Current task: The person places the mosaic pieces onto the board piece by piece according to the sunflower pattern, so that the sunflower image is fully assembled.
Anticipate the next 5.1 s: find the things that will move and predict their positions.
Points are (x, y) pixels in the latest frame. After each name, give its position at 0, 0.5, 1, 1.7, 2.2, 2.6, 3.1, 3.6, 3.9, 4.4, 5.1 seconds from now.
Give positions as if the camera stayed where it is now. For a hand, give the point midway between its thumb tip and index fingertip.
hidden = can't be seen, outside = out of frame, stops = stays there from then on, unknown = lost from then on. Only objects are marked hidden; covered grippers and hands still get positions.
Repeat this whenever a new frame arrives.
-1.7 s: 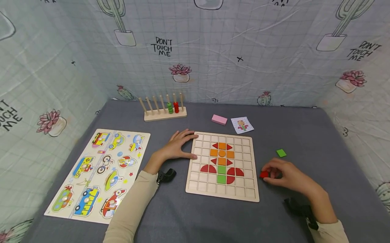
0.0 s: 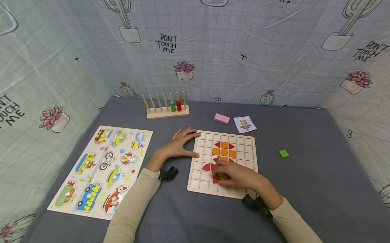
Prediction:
green square mosaic piece: (284, 153) (284, 153) (284, 153) (284, 153) (284, 153) (284, 153) (284, 153) (284, 154) (283, 154) (282, 155) (261, 158)
right hand: (213, 182) (211, 183) (214, 182) (216, 180) (236, 171) (253, 162) (273, 156) (280, 156) (279, 156) (280, 157) (259, 160)

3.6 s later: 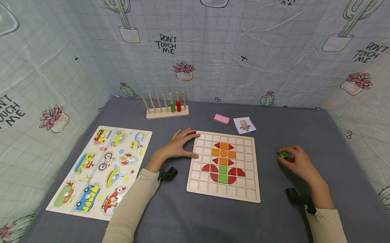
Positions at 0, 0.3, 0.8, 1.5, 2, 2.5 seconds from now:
green square mosaic piece: (283, 155) (283, 155) (281, 156) (261, 159) (247, 167) (231, 180)
right hand: (279, 157) (278, 157) (279, 158) (258, 161) (243, 170) (227, 182)

